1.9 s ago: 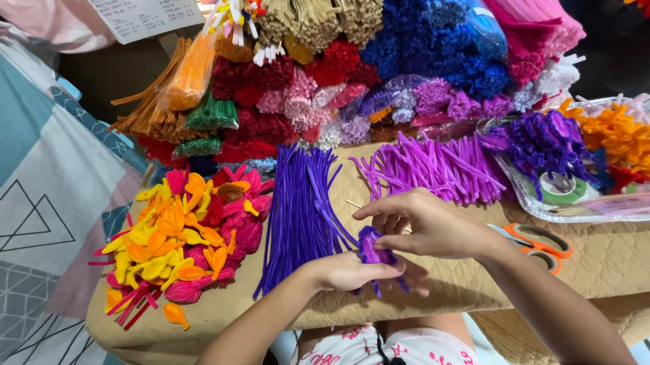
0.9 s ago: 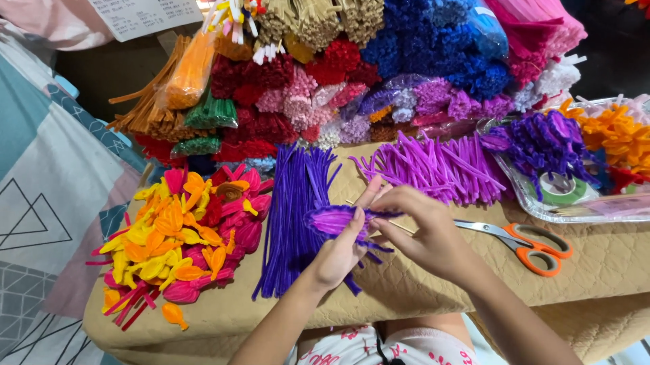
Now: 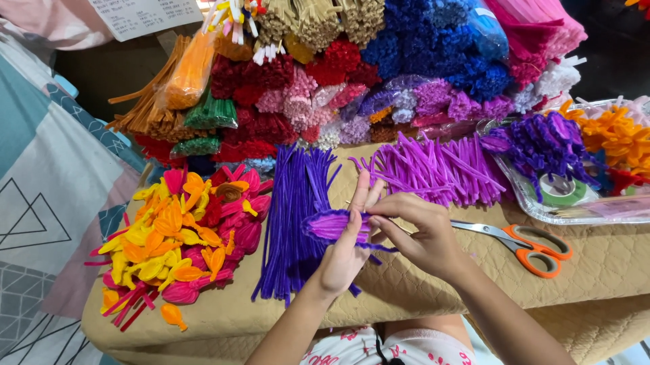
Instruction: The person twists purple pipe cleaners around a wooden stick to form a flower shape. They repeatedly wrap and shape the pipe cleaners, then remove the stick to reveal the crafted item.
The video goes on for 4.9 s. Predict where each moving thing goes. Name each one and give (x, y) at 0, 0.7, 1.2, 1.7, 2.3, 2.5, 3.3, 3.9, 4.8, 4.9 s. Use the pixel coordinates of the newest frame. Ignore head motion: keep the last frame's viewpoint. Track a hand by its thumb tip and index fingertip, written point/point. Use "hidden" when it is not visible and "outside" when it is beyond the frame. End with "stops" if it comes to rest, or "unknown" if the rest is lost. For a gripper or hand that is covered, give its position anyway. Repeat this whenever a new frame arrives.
purple and magenta pipe cleaner petal: (338, 227) (361, 240) (347, 194) (344, 162) (340, 169) (341, 175) (334, 174) (341, 172) (348, 175) (348, 186)
left hand: (357, 208)/(364, 172) (380, 250)/(392, 246) (372, 197)/(382, 199) (361, 146)/(368, 121) (353, 153)/(361, 130) (357, 159)/(365, 137) (343, 157)/(346, 133) (359, 158)/(374, 138) (332, 155)/(348, 160) (352, 170)/(358, 176)
right hand: (374, 220)/(365, 213) (369, 233)/(361, 231) (365, 193)/(365, 184) (364, 159)/(364, 154) (365, 170)/(361, 162) (367, 169)/(362, 162) (356, 181)/(354, 162) (368, 177)/(365, 170) (376, 174)/(371, 167) (370, 180)/(365, 174)

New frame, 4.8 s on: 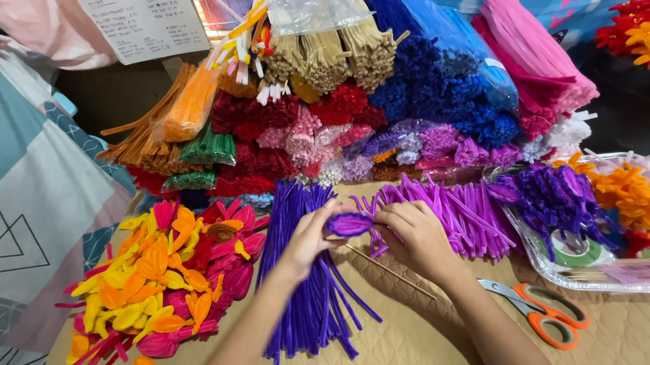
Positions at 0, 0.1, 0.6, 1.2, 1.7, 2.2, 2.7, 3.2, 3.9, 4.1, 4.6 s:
purple and magenta pipe cleaner petal: (349, 225) (349, 237) (339, 257) (339, 264) (363, 266) (370, 254) (374, 265) (350, 272) (363, 259) (366, 245) (375, 211)
left hand: (333, 203)/(350, 207) (354, 220)/(361, 225) (356, 249)/(357, 254) (353, 257)/(348, 262) (369, 276)/(364, 276) (373, 268)/(369, 265) (372, 271)/(364, 269) (361, 265)/(355, 269) (359, 265)/(353, 262) (359, 261)/(351, 262) (375, 226)/(352, 173)
right hand: (379, 226)/(375, 219) (373, 232)/(368, 226) (370, 242)/(361, 240) (366, 250)/(359, 250) (373, 247)/(373, 247) (374, 241)/(371, 243) (377, 252)/(376, 254) (376, 252)/(374, 250) (366, 258)/(362, 256) (364, 262)/(364, 259) (379, 242)/(378, 246)

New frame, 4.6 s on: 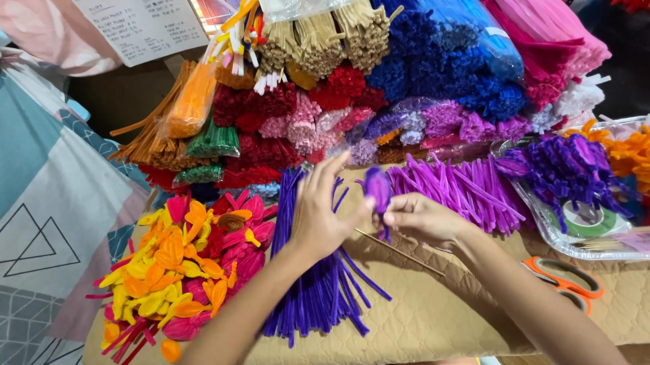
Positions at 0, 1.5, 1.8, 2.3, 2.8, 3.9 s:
magenta pipe cleaner: hidden hidden hidden (395, 151) (358, 198) (356, 192)
left hand: (375, 205)/(350, 154) (377, 203)/(379, 191) (378, 207)/(381, 197) (374, 197)/(376, 186) (355, 189)/(365, 181) (330, 182)/(335, 172)
right hand: (383, 221)/(383, 226) (623, 104)/(622, 102) (441, 178)/(443, 175) (406, 185)/(398, 179) (371, 215)/(370, 213) (382, 210)/(377, 204)

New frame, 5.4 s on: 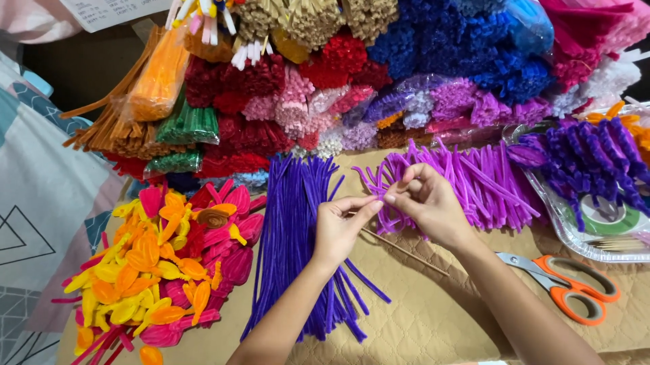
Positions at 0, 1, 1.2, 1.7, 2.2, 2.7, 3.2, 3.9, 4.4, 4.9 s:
magenta pipe cleaner: (382, 199) (364, 190) (365, 191) (360, 193) (358, 198) (344, 202) (346, 212) (337, 209) (325, 207) (326, 203)
magenta pipe cleaner: hidden hidden hidden hidden (416, 163) (427, 157) (380, 203) (367, 203) (364, 202) (364, 182)
left hand: (383, 204)/(379, 195) (339, 184)/(340, 186) (346, 186)/(345, 186) (337, 184)/(339, 183) (351, 185)/(357, 173) (368, 194)/(373, 187) (382, 202)/(379, 195) (366, 190)/(368, 184) (351, 186)/(354, 183) (360, 192)/(353, 176)
right hand: (387, 201)/(400, 180) (379, 204)/(383, 183) (380, 204)/(379, 185) (382, 203)/(376, 195) (412, 174)/(416, 176) (436, 177)/(430, 171) (384, 227)/(380, 219) (377, 221)/(371, 214) (375, 219)/(371, 220) (386, 208)/(377, 207)

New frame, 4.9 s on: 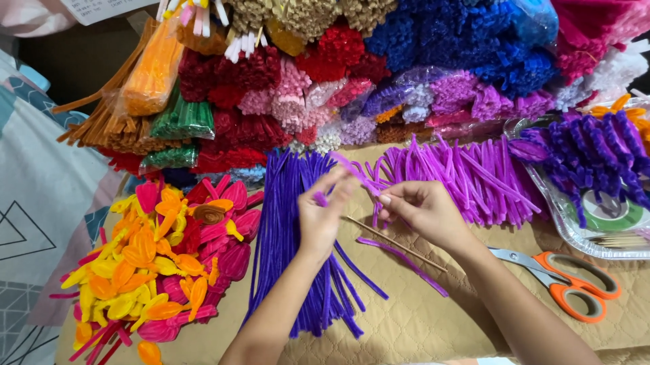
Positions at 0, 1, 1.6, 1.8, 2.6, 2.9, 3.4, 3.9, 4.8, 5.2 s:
magenta pipe cleaner: (321, 199) (334, 208) (319, 201) (310, 199) (294, 193) (328, 200) (334, 205) (306, 203) (338, 206) (337, 208)
magenta pipe cleaner: (361, 177) (367, 196) (361, 196) (356, 197) (366, 178) (378, 185) (375, 188) (355, 189) (350, 196) (341, 197)
magenta pipe cleaner: hidden hidden hidden hidden hidden hidden hidden hidden (432, 176) (393, 160)
left hand: (356, 187)/(348, 171) (369, 192)/(367, 180) (348, 180)/(350, 174) (338, 177)/(339, 171) (324, 167)/(322, 163) (367, 187)/(365, 186) (375, 191)/(373, 187) (331, 177)/(334, 178) (355, 187)/(353, 165) (368, 191)/(367, 183)
right hand: (382, 204)/(374, 202) (371, 211)/(368, 205) (374, 209)/(368, 207) (372, 214)/(367, 211) (409, 180)/(400, 175) (406, 183)/(394, 163) (380, 204)/(377, 174) (372, 202)/(372, 189) (435, 187)/(436, 184) (418, 186)/(412, 166)

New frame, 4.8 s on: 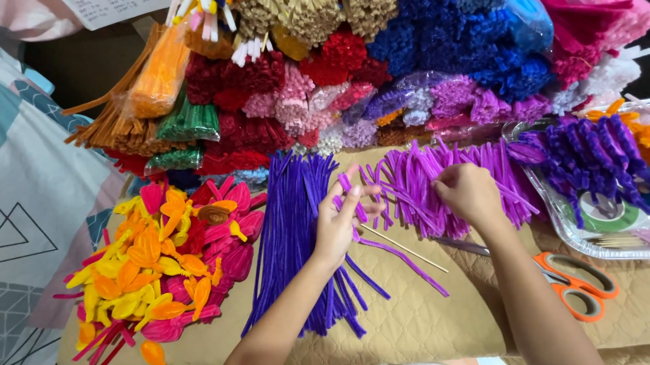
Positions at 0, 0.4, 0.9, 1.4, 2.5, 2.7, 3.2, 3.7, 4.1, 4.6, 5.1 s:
magenta pipe cleaner: (340, 206) (339, 208) (307, 197) (291, 193) (330, 203) (315, 203) (316, 204) (312, 204) (318, 205) (324, 208) (340, 212)
magenta pipe cleaner: (352, 197) (344, 197) (309, 188) (292, 183) (333, 194) (315, 193) (315, 193) (312, 194) (318, 195) (325, 200) (345, 204)
magenta pipe cleaner: (432, 177) (395, 161) (359, 195) (353, 190) (377, 191) (361, 189) (364, 187) (363, 188) (364, 185) (361, 195) (369, 187)
left hand: (357, 187)/(355, 166) (370, 191)/(369, 184) (336, 175)/(336, 170) (315, 169)/(313, 165) (365, 190)/(362, 184) (344, 181)/(343, 178) (341, 183)/(343, 182) (339, 181)/(343, 187) (354, 188)/(348, 188) (361, 189)/(358, 191) (378, 195)/(371, 190)
right hand: (435, 188)/(436, 185) (419, 186)/(413, 167) (378, 215)/(373, 216) (388, 213)/(383, 214) (377, 218)/(385, 173) (374, 211)/(375, 188) (387, 199)/(381, 188) (388, 195)/(383, 187) (388, 199)/(383, 195) (380, 213)/(375, 212) (381, 212)/(376, 211)

